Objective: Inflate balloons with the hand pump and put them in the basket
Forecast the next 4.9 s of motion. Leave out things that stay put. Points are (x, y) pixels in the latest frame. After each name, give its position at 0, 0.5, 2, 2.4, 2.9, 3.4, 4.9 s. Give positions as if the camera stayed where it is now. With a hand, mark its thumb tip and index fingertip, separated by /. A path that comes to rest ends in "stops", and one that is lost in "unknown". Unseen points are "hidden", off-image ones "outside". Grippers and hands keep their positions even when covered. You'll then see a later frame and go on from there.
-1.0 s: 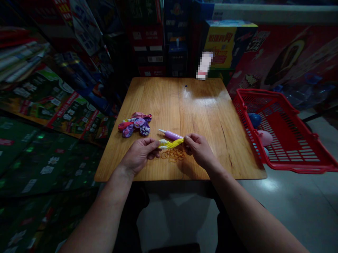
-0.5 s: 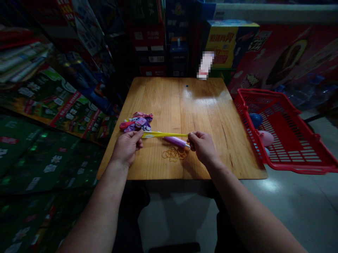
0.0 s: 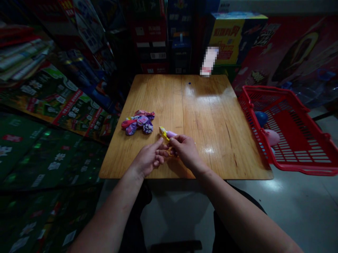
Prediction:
yellow balloon: (164, 134) (156, 130) stops
purple hand pump: (173, 136) (173, 137) (175, 141) (174, 140) (170, 141) stops
left hand: (163, 138)/(166, 145) (156, 131)/(156, 131) (158, 130)/(155, 128) (158, 130)/(156, 128) (157, 131)/(156, 128) (157, 131)/(157, 129) (158, 132)/(159, 131)
right hand: (169, 138)/(170, 143) (180, 141)/(180, 136) (184, 146)/(182, 146) (182, 146)/(181, 146) (178, 148)/(178, 147) (177, 150)/(176, 147) (180, 144)/(178, 152)

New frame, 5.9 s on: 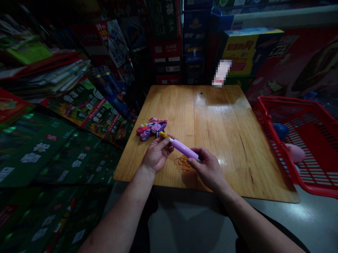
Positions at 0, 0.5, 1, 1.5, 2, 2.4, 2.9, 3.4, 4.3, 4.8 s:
yellow balloon: (164, 135) (167, 137) (167, 137) (158, 134) (158, 134) (148, 132) (150, 138) (138, 133) (135, 134) (147, 136)
purple hand pump: (185, 150) (186, 149) (187, 150) (180, 142) (184, 143) (176, 136) (185, 142) (176, 138) (171, 136) (183, 142)
left hand: (170, 139)/(169, 136) (173, 142)/(172, 140) (173, 143)/(173, 138) (164, 136)/(165, 132) (169, 142)/(170, 134) (162, 136)/(161, 131) (168, 141)/(169, 135) (159, 135)/(161, 131) (158, 133)/(160, 129) (168, 138)/(170, 134)
right hand: (189, 158)/(190, 152) (191, 157)/(190, 152) (190, 157)/(189, 151) (203, 146)/(201, 149) (206, 146)/(205, 147) (215, 139)/(216, 139) (207, 143)/(206, 142) (210, 141)/(209, 140) (213, 142)/(213, 139) (205, 146)/(204, 143)

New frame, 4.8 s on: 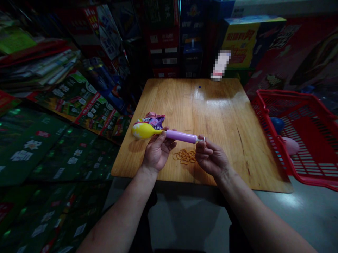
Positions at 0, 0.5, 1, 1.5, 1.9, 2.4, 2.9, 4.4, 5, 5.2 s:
yellow balloon: (143, 131) (141, 133) (130, 128) (136, 129) (140, 129) (143, 117) (139, 117) (144, 127) (143, 127) (137, 127)
purple hand pump: (181, 136) (179, 138) (170, 130) (175, 133) (179, 136) (181, 127) (175, 119) (183, 132) (181, 132) (178, 129)
left hand: (165, 133)/(167, 128) (162, 133)/(164, 128) (155, 129)/(158, 124) (158, 129)/(161, 124) (164, 131)/(165, 127) (165, 121)/(166, 118) (163, 117)/(163, 115) (169, 128)/(170, 123) (167, 128)/(169, 124) (161, 124)/(164, 121)
right hand: (203, 139)/(202, 137) (202, 141)/(201, 138) (210, 137)/(208, 133) (206, 137)/(206, 134) (199, 140)/(198, 138) (205, 131)/(202, 130) (208, 123)/(208, 121) (202, 134)/(202, 131) (200, 135)/(200, 132) (208, 131)/(209, 129)

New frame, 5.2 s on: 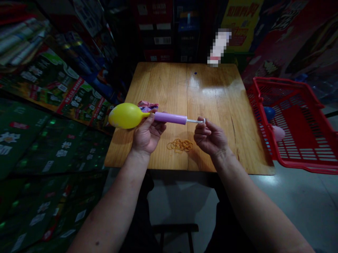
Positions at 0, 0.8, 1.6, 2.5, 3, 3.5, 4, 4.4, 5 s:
yellow balloon: (126, 116) (122, 112) (131, 117) (116, 113) (122, 113) (128, 112) (126, 115) (116, 113) (114, 114)
purple hand pump: (171, 118) (167, 117) (175, 123) (163, 116) (168, 119) (173, 122) (173, 123) (161, 116) (161, 117)
left hand: (153, 113)/(156, 109) (151, 113)/(153, 108) (160, 118)/(162, 113) (147, 112)/(150, 108) (150, 114)/(154, 110) (156, 116)/(160, 112) (156, 118)/(159, 113) (146, 113)/(149, 108) (145, 113)/(148, 109)
right hand: (202, 121)/(203, 118) (205, 122)/(208, 119) (195, 125)/(194, 123) (204, 121)/(205, 118) (202, 123)/(202, 120) (195, 125)/(195, 122) (194, 126)/(193, 122) (202, 122)/(203, 120) (201, 123)/(203, 121)

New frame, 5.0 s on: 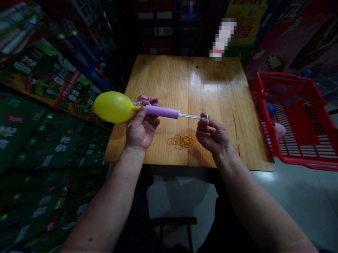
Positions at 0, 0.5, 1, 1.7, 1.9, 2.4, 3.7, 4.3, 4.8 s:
yellow balloon: (114, 107) (114, 106) (124, 107) (112, 107) (128, 108) (122, 110) (115, 108) (130, 106) (104, 103)
purple hand pump: (162, 112) (161, 111) (171, 115) (162, 112) (174, 119) (173, 118) (168, 116) (172, 118) (156, 112)
left hand: (145, 107)/(149, 103) (145, 106)/(149, 102) (151, 109)/(155, 106) (148, 109)/(151, 104) (157, 114)/(160, 109) (153, 112)/(156, 106) (149, 112)/(151, 108) (154, 113)/(157, 109) (141, 108)/(145, 104)
right hand: (203, 119)/(205, 116) (205, 118)/(206, 114) (201, 118)/(202, 115) (205, 118)/(205, 115) (196, 123)/(196, 121) (200, 121)/(200, 119) (202, 120)/(200, 118) (194, 123)/(193, 121) (203, 119)/(203, 118)

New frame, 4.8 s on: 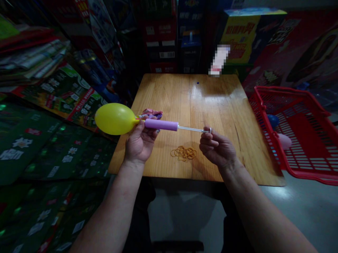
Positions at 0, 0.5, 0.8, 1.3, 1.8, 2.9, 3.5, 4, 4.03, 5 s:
yellow balloon: (116, 119) (132, 123) (120, 120) (130, 121) (131, 122) (131, 120) (132, 120) (119, 122) (123, 122) (123, 119)
purple hand pump: (161, 125) (176, 132) (165, 127) (175, 132) (175, 133) (175, 134) (175, 134) (168, 130) stops
left hand: (148, 122)/(151, 118) (160, 127)/(163, 122) (149, 122)/(152, 119) (156, 126)/(160, 122) (158, 128)/(162, 124) (158, 127)/(161, 124) (158, 127)/(161, 124) (149, 124)/(153, 120) stops
right hand: (205, 132)/(205, 130) (197, 137)/(197, 135) (205, 134)/(205, 131) (199, 136)/(198, 133) (196, 139)/(194, 136) (196, 139)/(195, 136) (195, 138)/(195, 136) (199, 136)/(199, 134) (197, 137)/(197, 135) (201, 135)/(200, 132)

